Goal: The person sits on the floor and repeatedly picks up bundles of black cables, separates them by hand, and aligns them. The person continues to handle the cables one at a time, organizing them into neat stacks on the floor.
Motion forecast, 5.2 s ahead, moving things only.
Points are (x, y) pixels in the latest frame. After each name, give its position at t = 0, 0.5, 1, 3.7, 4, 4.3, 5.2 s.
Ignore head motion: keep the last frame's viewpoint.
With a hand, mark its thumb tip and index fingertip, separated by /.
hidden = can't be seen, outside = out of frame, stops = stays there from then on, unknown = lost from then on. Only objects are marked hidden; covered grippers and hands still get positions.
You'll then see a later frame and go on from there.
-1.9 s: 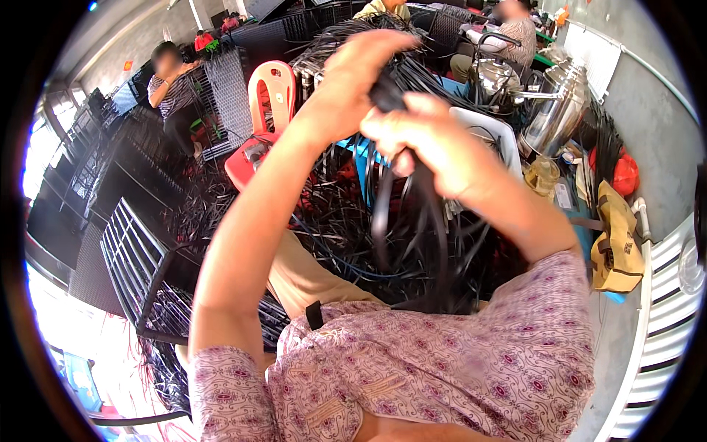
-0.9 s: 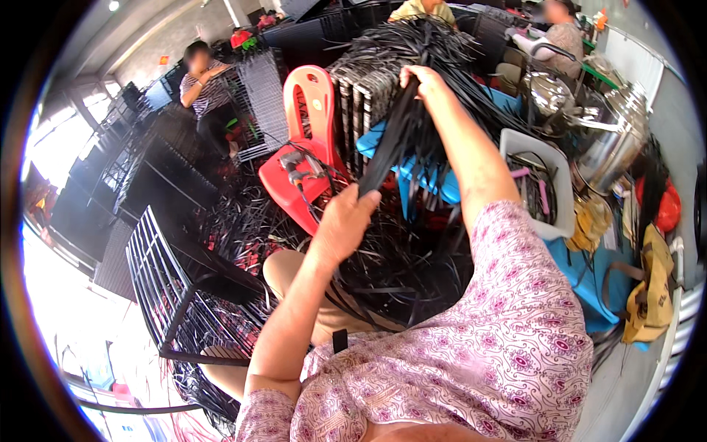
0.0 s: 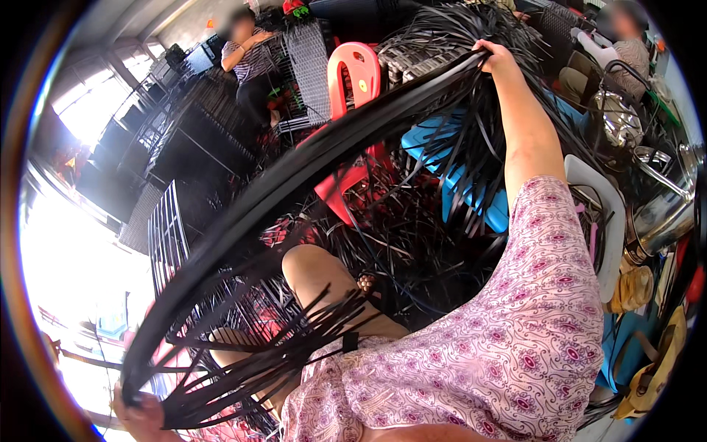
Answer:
bundle of black plastic strips: (293, 171) (137, 409) (129, 371) (97, 342) (127, 289) (209, 294) (285, 332)
left hand: (133, 362)/(118, 354) (79, 366)/(81, 366) unknown

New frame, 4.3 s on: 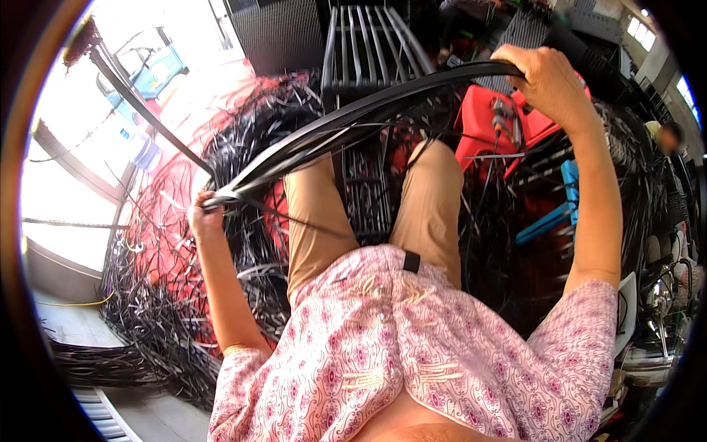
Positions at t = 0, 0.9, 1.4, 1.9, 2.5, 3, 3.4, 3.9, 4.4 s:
bundle of black plastic strips: (370, 108) (380, 206) (379, 208) (400, 189) (390, 189) (391, 194) (381, 189) (386, 189) (384, 199)
left hand: (202, 190)/(202, 193) (255, 237)/(277, 242) (301, 277)/(287, 260) (336, 226)/(336, 204) (347, 222)/(336, 227) (346, 220)/(340, 234) (334, 205)/(334, 217) (331, 217)/(329, 222) (331, 230)/(330, 231)
right hand: (510, 72)/(501, 57) (499, 188)/(504, 191) (494, 185)/(499, 188) (486, 179)/(491, 182) (447, 190)/(448, 188) (397, 202)/(390, 202) (396, 212)/(388, 213) (399, 226)/(388, 231) (422, 228)/(418, 226)

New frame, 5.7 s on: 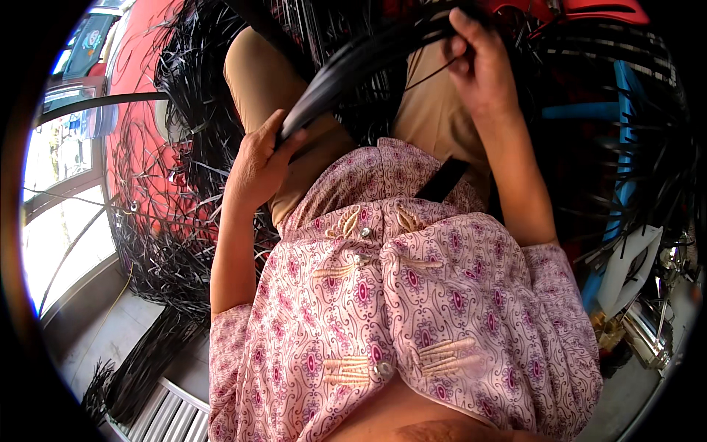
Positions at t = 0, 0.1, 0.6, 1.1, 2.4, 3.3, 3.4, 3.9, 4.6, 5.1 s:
bundle of black plastic strips: (376, 53) (362, 8) (371, 42) (374, 51) (399, 105) (434, 169) (433, 167) (392, 160) outside outside
left hand: (297, 131)/(288, 124) (290, 103)/(277, 99) (280, 117)/(277, 95) (282, 141)/(279, 110) (299, 174)/(296, 140) (331, 203)/(335, 195) (332, 203)/(332, 197) (311, 180)/(315, 167) (119, 103)/(125, 93) (186, 129)/(197, 129)
right hand: (463, 17)/(458, 30) outside (468, 46)/(463, 45) (473, 71)/(465, 68) (470, 129)/(456, 133) (525, 108)/(532, 135) (550, 91)/(564, 121) (453, 168)/(438, 44) outside unknown

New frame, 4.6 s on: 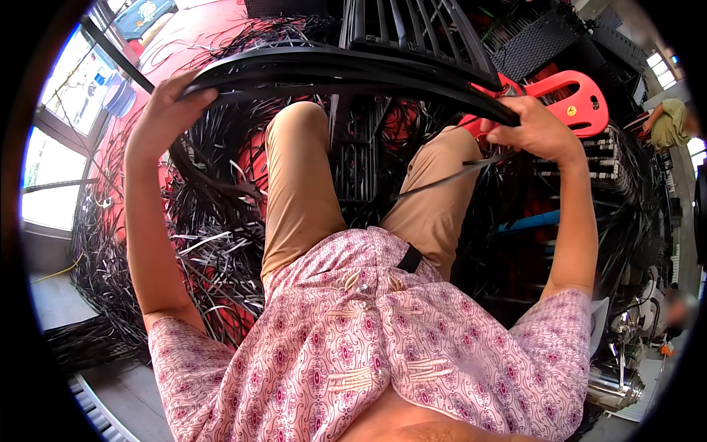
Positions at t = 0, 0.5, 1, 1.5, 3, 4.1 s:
bundle of black plastic strips: (353, 69) (427, 73) (444, 151) (398, 189) (397, 211) (408, 206)
left hand: (212, 93)/(213, 89) (268, 151)/(264, 157) (323, 203)/(315, 234) (332, 212)/(321, 234) (331, 234)/(328, 232) (317, 245)/(315, 238)
right hand: (492, 134)/(490, 128) (589, 85)/(595, 71) (562, 142)/(561, 136) (460, 209)/(460, 201) (424, 282)/(408, 260) (497, 160)/(483, 159)

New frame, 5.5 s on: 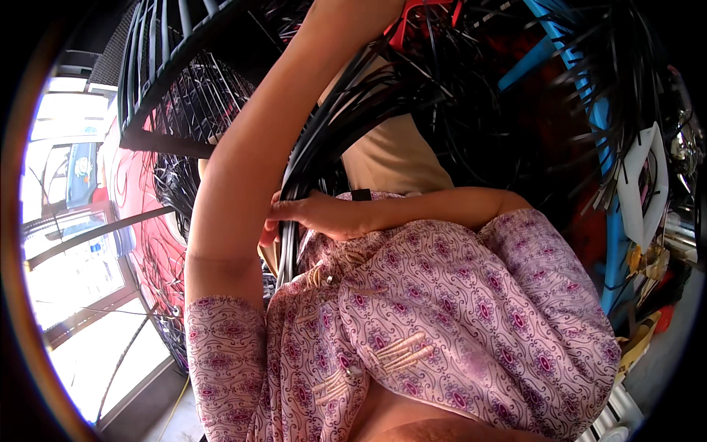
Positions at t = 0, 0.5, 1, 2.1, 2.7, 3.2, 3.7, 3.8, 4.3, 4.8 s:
bundle of black plastic strips: (320, 138) (318, 163) (299, 128) (315, 129) (314, 131) (328, 140) (314, 144) (313, 148) (311, 134) (320, 126)
left hand: outside (337, 147)/(309, 115) (313, 138)/(313, 141) (313, 137)/(326, 151) (289, 125)/(323, 146) (327, 129)/(350, 165) (311, 159)/(323, 149) (302, 149)/(317, 143) (300, 151)/(314, 140) (328, 166)/(327, 152)
right hand: (264, 211)/(266, 230) (272, 198)/(277, 217) (278, 208)/(272, 213) (343, 118)/(337, 101) (345, 130)/(340, 100) (349, 72)/(323, 81) (361, 25)/(347, 34) (366, 26)/(351, 36) (365, 23)/(353, 32) (362, 28)/(351, 35)

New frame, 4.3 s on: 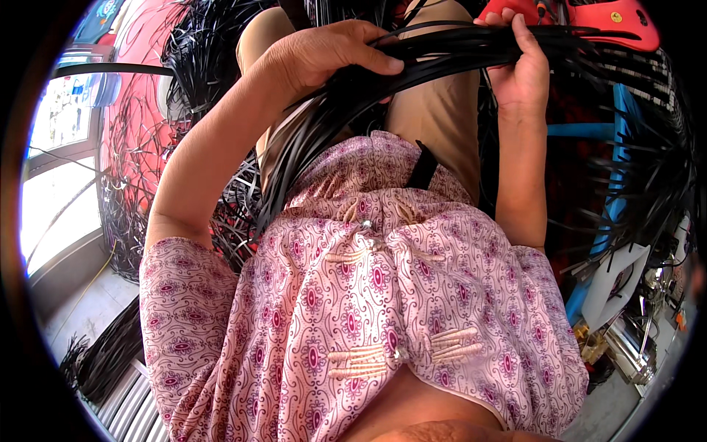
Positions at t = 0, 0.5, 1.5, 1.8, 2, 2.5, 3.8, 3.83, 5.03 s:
bundle of black plastic strips: (414, 61) (427, 60) (420, 91) (434, 80) (435, 76) (427, 88) (411, 106) (410, 106) (426, 93)
left hand: (406, 68)/(412, 67) (419, 99)/(413, 87) (425, 52)/(414, 71) (417, 88)/(403, 117) (402, 93)/(390, 123) (403, 84)/(406, 83) (459, 62)/(481, 47) (460, 62)/(480, 48) (523, 5)/outside
right hand: (525, 18)/(511, 15) (520, 19)/(506, 15) (436, 46)/(423, 48) (462, 41)/(453, 28) (489, 33)/(484, 14) (470, 41)/(466, 22) (408, 69)/(406, 53) (407, 69)/(405, 53) (431, 65)/(415, 54)

